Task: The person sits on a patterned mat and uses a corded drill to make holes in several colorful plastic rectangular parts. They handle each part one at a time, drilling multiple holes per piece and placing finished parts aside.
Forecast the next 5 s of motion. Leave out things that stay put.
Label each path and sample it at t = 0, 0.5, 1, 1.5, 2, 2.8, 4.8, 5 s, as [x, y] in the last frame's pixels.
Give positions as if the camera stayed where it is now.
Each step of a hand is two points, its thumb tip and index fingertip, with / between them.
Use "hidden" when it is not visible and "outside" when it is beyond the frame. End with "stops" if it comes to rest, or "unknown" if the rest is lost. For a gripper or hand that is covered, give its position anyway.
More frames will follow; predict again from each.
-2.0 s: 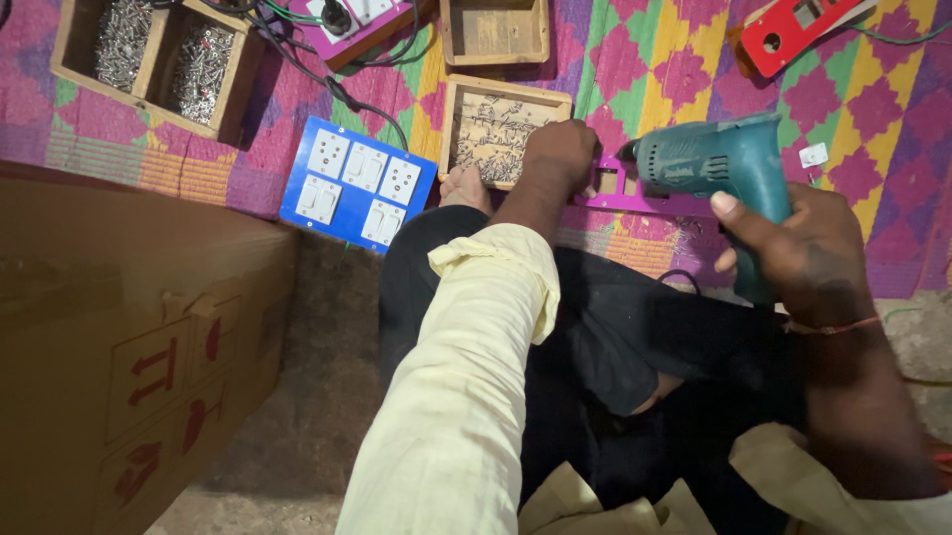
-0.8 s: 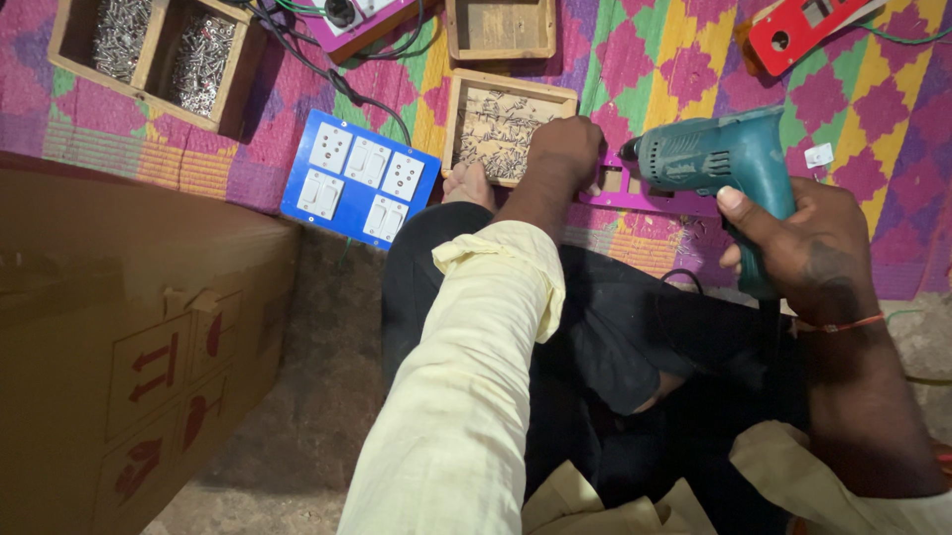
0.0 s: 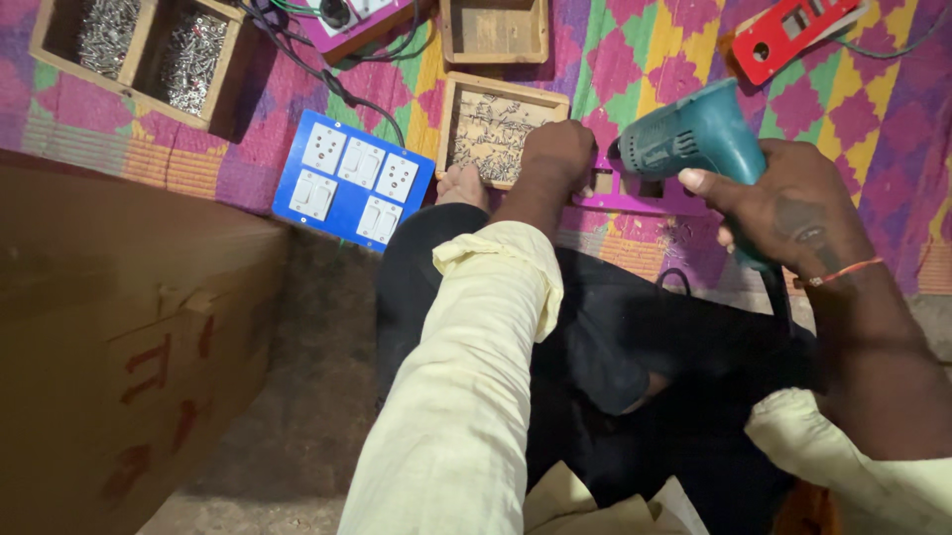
teal corded drill: [699, 134] [701, 125] [704, 119] [699, 92] [690, 74] [766, 198] hidden hidden
left hand: [582, 172]/[581, 156] [584, 173]/[581, 156] [582, 175]/[580, 157] [583, 180]/[581, 157] [582, 178]/[579, 157] [583, 170]/[580, 168] [613, 165]/[637, 145] [619, 170]/[636, 139]
right hand: [686, 179]/[716, 198] [689, 169]/[721, 183] [693, 163]/[723, 174] [691, 144]/[736, 159] [678, 123]/[732, 138] [775, 242]/[769, 239] unknown

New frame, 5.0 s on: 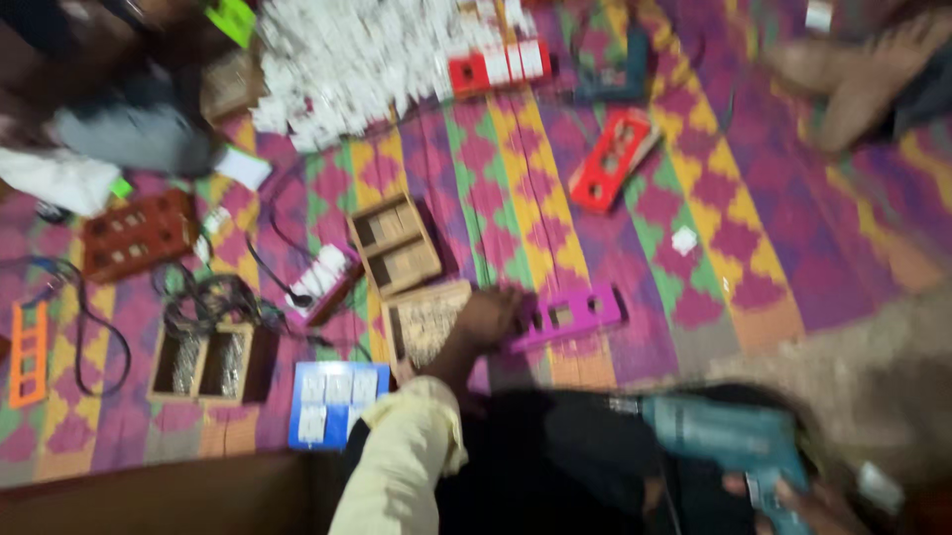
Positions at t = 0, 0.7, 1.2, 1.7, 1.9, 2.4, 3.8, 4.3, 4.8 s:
purple switch box with cutouts: [553, 318] [553, 317] [553, 315] [553, 318] [553, 317] [553, 317] [346, 168] [319, 170] [321, 178]
left hand: [517, 317]/[519, 290] [518, 309]/[513, 299] [516, 302]/[508, 298] [513, 315]/[522, 294] [512, 322]/[519, 297] [517, 306]/[513, 299] [364, 210]/[328, 192] [311, 182]/[293, 166] [489, 345]/[493, 312]

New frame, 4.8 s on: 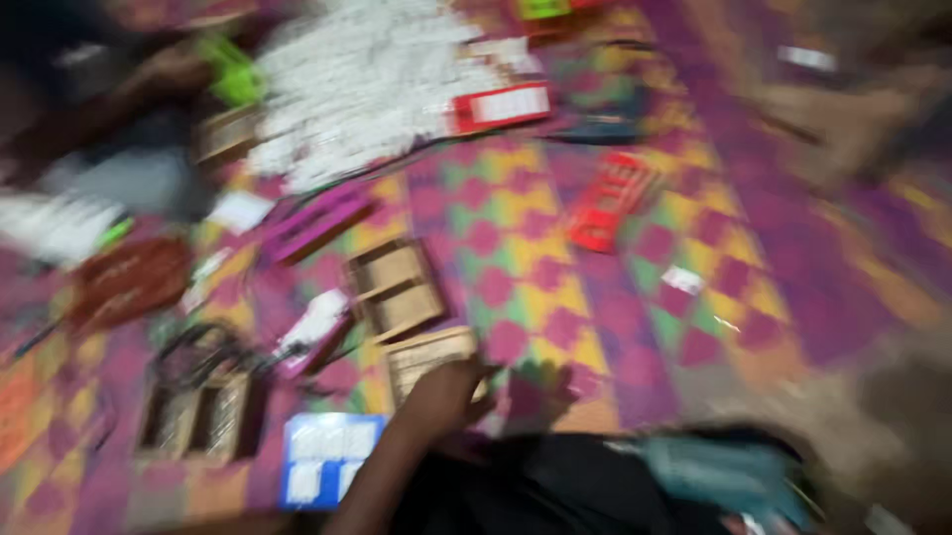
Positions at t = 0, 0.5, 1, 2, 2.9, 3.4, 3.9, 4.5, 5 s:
teal corded drill: hidden [784, 528] outside [807, 508] [674, 363] [669, 376] stops
green switch box with cutouts: hidden outside outside [691, 318] [556, 356] [557, 365] stops
left hand: [491, 400]/[495, 365] outside/[698, 521] outside [663, 390]/[637, 346] [517, 377]/[525, 333] [539, 401]/[529, 339] stops

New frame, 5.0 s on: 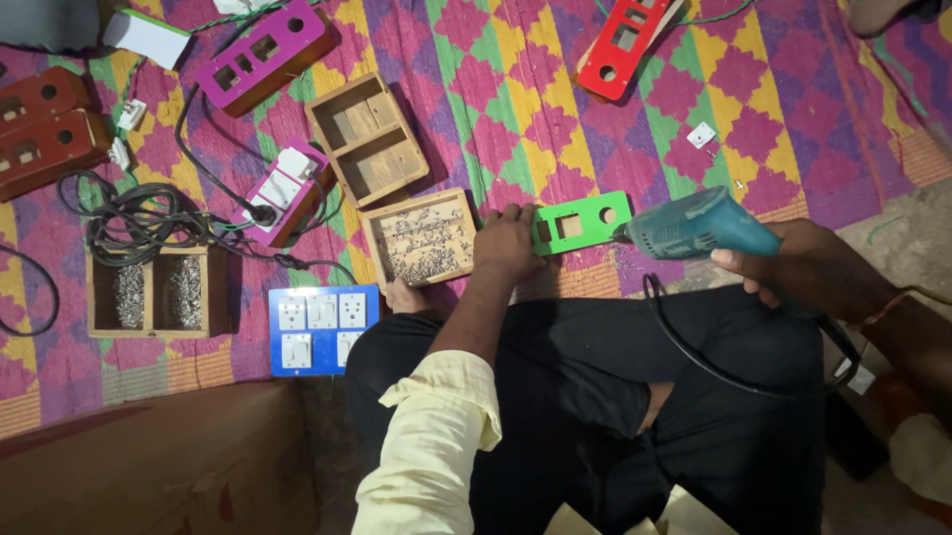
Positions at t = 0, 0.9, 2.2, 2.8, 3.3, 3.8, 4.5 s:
teal corded drill: [699, 224] [677, 224] [698, 194] [686, 187] [682, 185] [669, 166] [665, 172]
left hand: [542, 265]/[531, 205] [542, 265]/[531, 207] [545, 263]/[532, 204] [543, 266]/[531, 206] [546, 265]/[530, 206] [542, 263]/[528, 210] [535, 247]/[530, 207]
right hand: [713, 255]/[751, 287] [688, 261]/[760, 293] [713, 227]/[726, 256] [701, 218]/[721, 249] [698, 217]/[719, 248] [681, 199]/[716, 224] [671, 211]/[721, 235]

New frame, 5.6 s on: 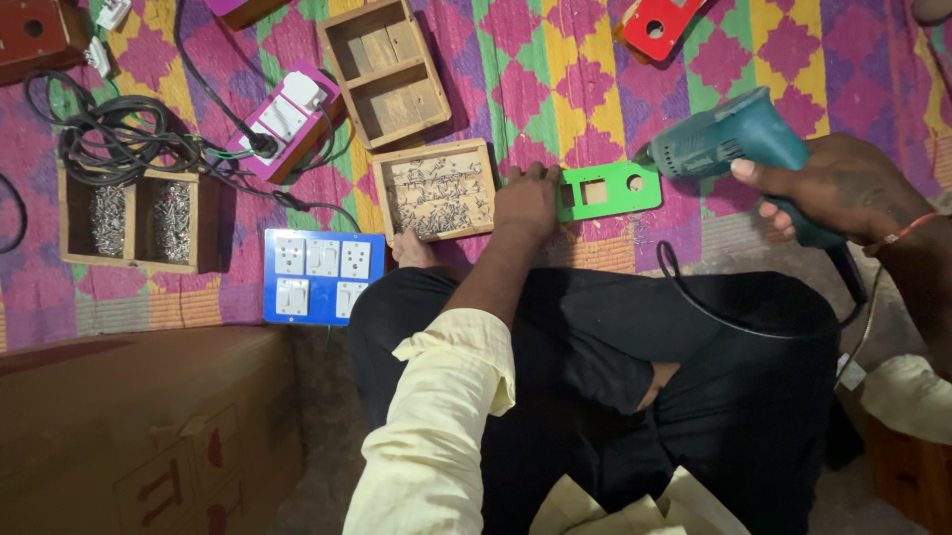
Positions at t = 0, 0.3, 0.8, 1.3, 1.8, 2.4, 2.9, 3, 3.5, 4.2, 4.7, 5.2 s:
teal corded drill: [732, 135] [731, 133] [860, 249] [828, 279] [823, 275] [821, 273] stops
left hand: [556, 211]/[555, 168] [558, 221]/[555, 171] [615, 183]/[623, 154] [633, 157]/[632, 158] [640, 166]/[641, 153] [636, 168]/[630, 154] [635, 151]/[623, 142] [632, 151]/[618, 148] [626, 165]/[623, 160] [628, 164]/[628, 160] [637, 164]/[638, 152] [638, 175]/[628, 151]
right hand: [733, 173]/[769, 207] [735, 169]/[773, 209] [891, 289]/[834, 291] [882, 317]/[797, 309] [872, 309]/[793, 305] [869, 308]/[799, 302] [862, 306]/[796, 300] [861, 307]/[793, 303] [861, 309]/[794, 305] [864, 307]/[793, 301] [860, 304]/[791, 302] [856, 308]/[788, 304]

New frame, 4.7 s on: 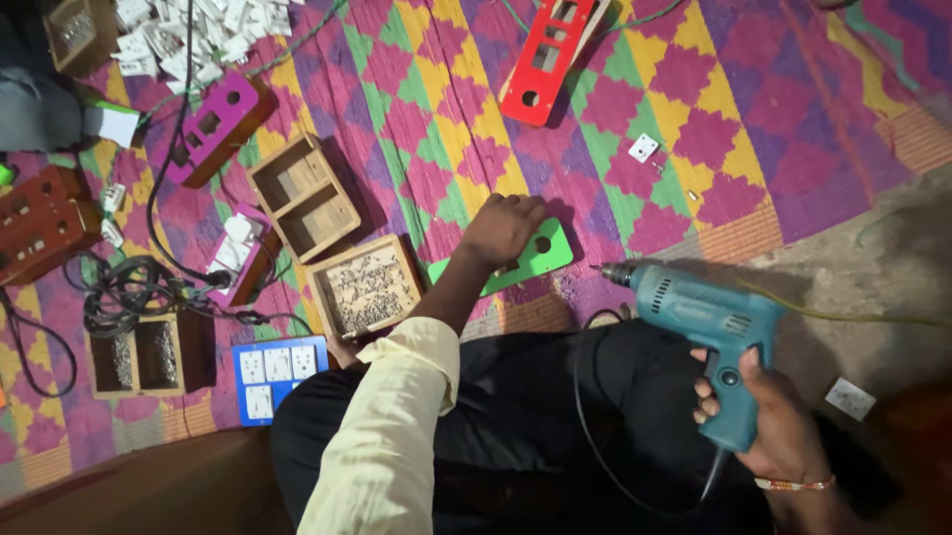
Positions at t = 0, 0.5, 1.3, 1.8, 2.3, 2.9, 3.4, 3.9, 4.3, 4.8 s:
teal corded drill: [716, 312] [716, 313] [714, 315] [713, 313] [714, 311] [709, 312] [710, 414] [509, 314] [478, 311] [477, 315]
left hand: [533, 229]/[536, 216] [539, 237]/[528, 216] [527, 215]/[517, 217] [526, 235]/[527, 219] [540, 252]/[524, 239] [558, 279]/[546, 273] [452, 318]/[440, 252] [466, 310]/[439, 269] [466, 304]/[440, 273] [465, 300]/[438, 273]
right hand: [755, 349]/[701, 348] [755, 352]/[702, 350] [755, 352]/[701, 351] [752, 351]/[700, 350] [753, 350]/[702, 350] [753, 351]/[701, 350] [733, 498]/[666, 442] [521, 361]/[564, 359] [487, 346]/[539, 358] [484, 350]/[538, 360]

